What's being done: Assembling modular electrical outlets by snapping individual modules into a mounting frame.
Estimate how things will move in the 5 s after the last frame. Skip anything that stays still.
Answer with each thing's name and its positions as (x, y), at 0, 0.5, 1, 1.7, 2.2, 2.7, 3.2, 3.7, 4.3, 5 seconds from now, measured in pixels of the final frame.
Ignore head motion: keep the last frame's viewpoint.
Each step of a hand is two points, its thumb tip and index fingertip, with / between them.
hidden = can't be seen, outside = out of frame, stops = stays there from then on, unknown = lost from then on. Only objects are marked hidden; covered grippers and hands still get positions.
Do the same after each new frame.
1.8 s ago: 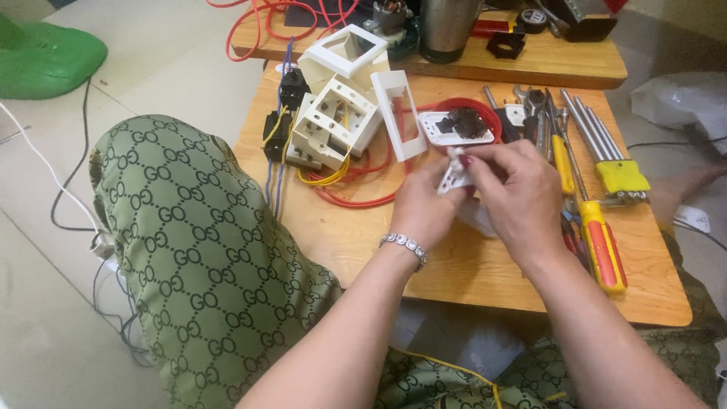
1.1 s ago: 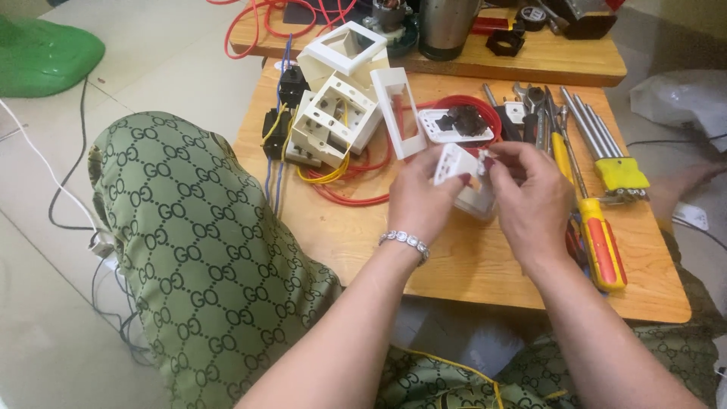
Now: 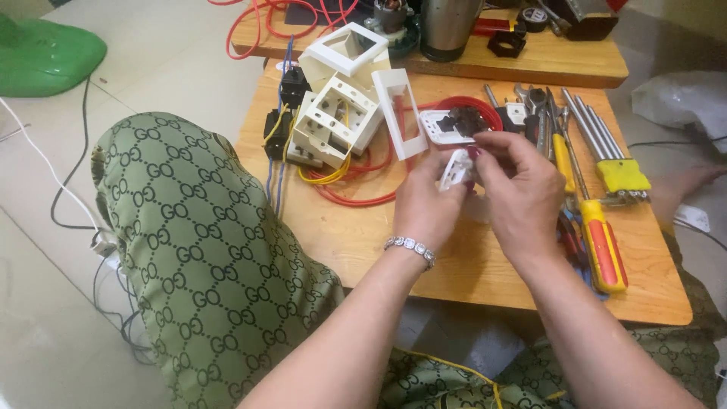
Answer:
white outlet mounting plate: (459, 174) (461, 175) (480, 183) (472, 194) (468, 190) (475, 198) (460, 184) (471, 184) (469, 179) (473, 190)
small white tissue wad: (468, 162) (476, 164) (506, 154) (481, 153) (475, 150) (485, 152) (486, 159) (490, 162) (484, 166) (478, 170)
left hand: (467, 182)/(459, 157) (469, 185)/(456, 158) (479, 198)/(462, 160) (479, 196)/(466, 173) (477, 195)/(466, 173) (493, 198)/(469, 176) (471, 175)/(462, 162) (476, 179)/(478, 172) (456, 150)/(453, 149) (470, 196)/(444, 162)
right hand: (482, 156)/(475, 137) (486, 162)/(482, 141) (517, 153)/(508, 143) (497, 149)/(486, 145) (487, 148)/(476, 141) (497, 149)/(489, 144) (499, 157)/(495, 150) (498, 160)/(497, 152) (491, 156)/(491, 147) (489, 175)/(480, 159)

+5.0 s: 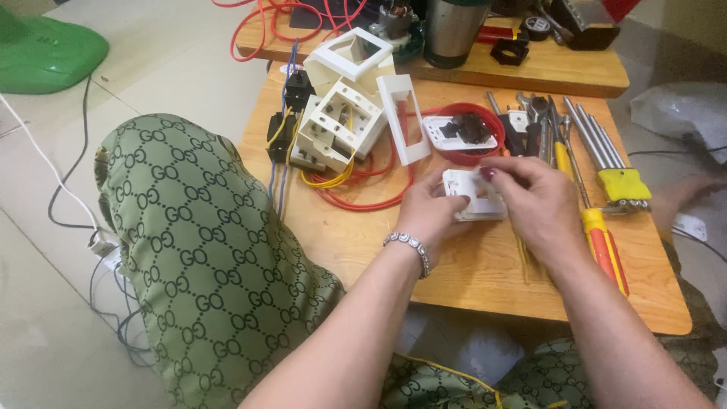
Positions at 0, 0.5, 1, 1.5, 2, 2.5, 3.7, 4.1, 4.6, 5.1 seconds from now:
white outlet mounting plate: (475, 194) (481, 196) (481, 192) (484, 194) (477, 193) (465, 195) (468, 163) (464, 157) (468, 155) (458, 163)
small white tissue wad: (480, 175) hidden hidden hidden (496, 165) (464, 165) hidden (455, 175) (462, 182) (468, 188)
left hand: (472, 201)/(446, 166) (473, 201)/(467, 161) (471, 197)/(467, 159) (473, 196)/(473, 158) (465, 187)/(464, 163) (453, 171)/(456, 162) (444, 168)/(448, 148) (448, 158)/(447, 150) (454, 157)/(452, 148) (425, 161)/(422, 148)
right hand: (491, 180)/(483, 165) (508, 177)/(509, 168) (505, 172)/(505, 166) (505, 169)/(504, 162) (507, 177)/(504, 167) (475, 176)/(473, 167) (453, 189)/(452, 190) (458, 180)/(461, 169) (462, 185)/(462, 177) (474, 192)/(475, 182)

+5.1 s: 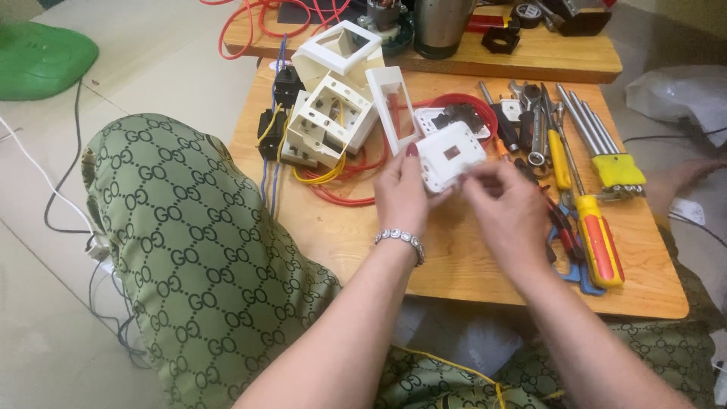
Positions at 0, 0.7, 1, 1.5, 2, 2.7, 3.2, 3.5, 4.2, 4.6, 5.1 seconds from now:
white outlet mounting plate: (450, 156) (458, 159) (458, 160) (468, 166) (474, 168) (471, 170) (481, 174) (473, 163) (471, 202) (480, 213) (465, 209)
small white tissue wad: (460, 181) (485, 164) (493, 163) (507, 157) (511, 156) (505, 155) (513, 165) (527, 162) (472, 155) (464, 163) (461, 159)
left hand: (417, 154)/(414, 141) (440, 152)/(425, 144) (438, 150)/(425, 144) (446, 156)/(432, 148) (452, 162)/(437, 151) (449, 165)/(449, 149) (464, 173)/(467, 149) (447, 162)/(445, 143) (483, 207)/(462, 184) (487, 202)/(485, 183) (469, 205)/(475, 189)
right hand: (467, 184)/(468, 174) (490, 168)/(492, 161) (498, 169)/(498, 163) (513, 169)/(514, 162) (514, 166)/(516, 161) (514, 177)/(512, 163) (516, 177)/(514, 178) (535, 164)/(534, 166) (485, 166)/(475, 147) (473, 169)/(463, 154) (461, 168)/(445, 158)

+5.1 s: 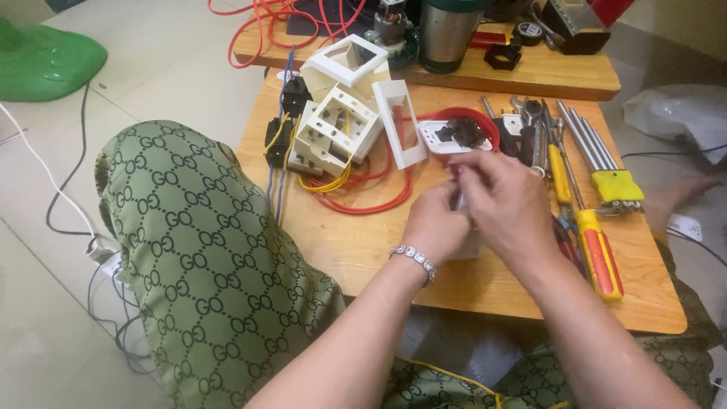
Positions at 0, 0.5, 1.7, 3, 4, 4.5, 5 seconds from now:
white outlet mounting plate: (466, 216) (466, 202) (466, 197) (472, 186) (475, 184) (473, 194) (474, 210)
small white tissue wad: (463, 167) (461, 162) (474, 162) (472, 155) (478, 151) (476, 152) (467, 155)
left hand: (470, 212)/(475, 196) (476, 200)/(480, 197) (465, 172)/(464, 179) (469, 166)/(472, 155) (470, 161)/(475, 154) (467, 158)/(471, 157) (463, 166)/(473, 181)
right hand: (463, 176)/(447, 166) (471, 169)/(459, 158) (485, 162)/(484, 157) (486, 174)/(481, 155) (493, 163)/(491, 155) (491, 167)/(488, 159) (476, 165)/(476, 160)

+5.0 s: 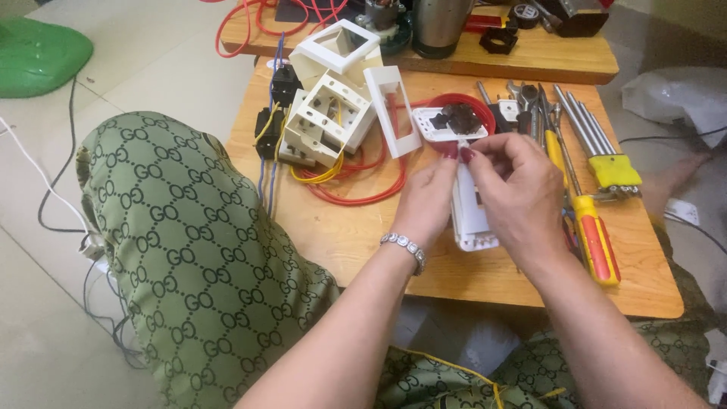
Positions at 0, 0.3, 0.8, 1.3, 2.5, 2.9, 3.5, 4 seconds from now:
white outlet mounting plate: (471, 202) (482, 205) (477, 205) (469, 209) (474, 183) (476, 192) (467, 178) (465, 180)
small white tissue wad: (463, 147) (490, 142) (479, 139) (468, 156) (494, 139) (473, 159) (491, 150) (486, 158)
left hand: (459, 157)/(470, 173) (477, 161)/(485, 187) (465, 155)/(478, 181) (458, 163)/(470, 186) (464, 159)/(464, 148) (480, 199)/(469, 174) (462, 182)/(460, 170) (462, 186)/(458, 173)
right hand: (473, 156)/(473, 152) (502, 149)/(507, 144) (490, 149)/(497, 144) (476, 167)/(472, 150) (496, 152)/(491, 141) (485, 169)/(479, 156) (498, 159)/(502, 156) (495, 171)/(495, 153)

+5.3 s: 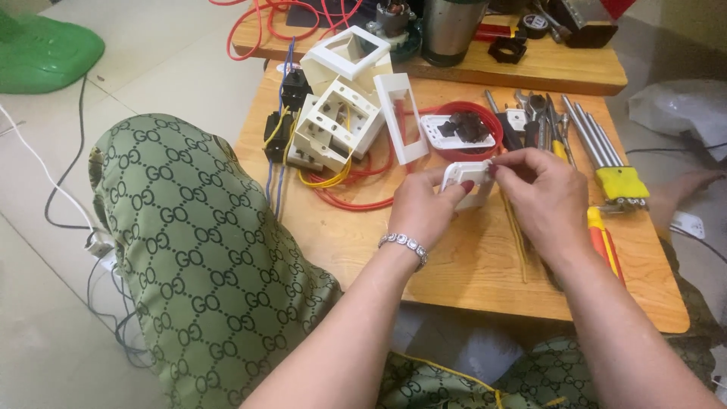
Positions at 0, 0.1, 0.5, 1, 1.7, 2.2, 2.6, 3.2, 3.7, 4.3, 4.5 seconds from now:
white outlet mounting plate: (468, 184) (467, 183) (473, 183) (470, 185) (472, 182) (483, 203) (474, 212) (471, 201) (474, 201) (479, 195) (474, 187)
small white tissue wad: (490, 166) (490, 165) (493, 160) (480, 161) (498, 147) (483, 156) (484, 156) (475, 158) (489, 154) (474, 162) (465, 161)
left hand: (464, 193)/(462, 178) (464, 193)/(460, 179) (467, 192)/(465, 179) (465, 195)/(464, 182) (470, 191)/(460, 165) (494, 208)/(476, 184) (489, 207)/(475, 183) (474, 204)/(470, 176) (475, 196)/(458, 177) (485, 218)/(477, 176) (475, 209)/(465, 172)
right hand: (502, 177)/(494, 163) (492, 177)/(485, 162) (502, 170)/(498, 159) (493, 168)/(488, 160) (509, 152)/(510, 142) (497, 164)/(487, 152) (495, 161)/(482, 147) (487, 157)/(471, 148) (493, 154)/(487, 143) (482, 173)/(482, 154) (482, 185)/(468, 156)

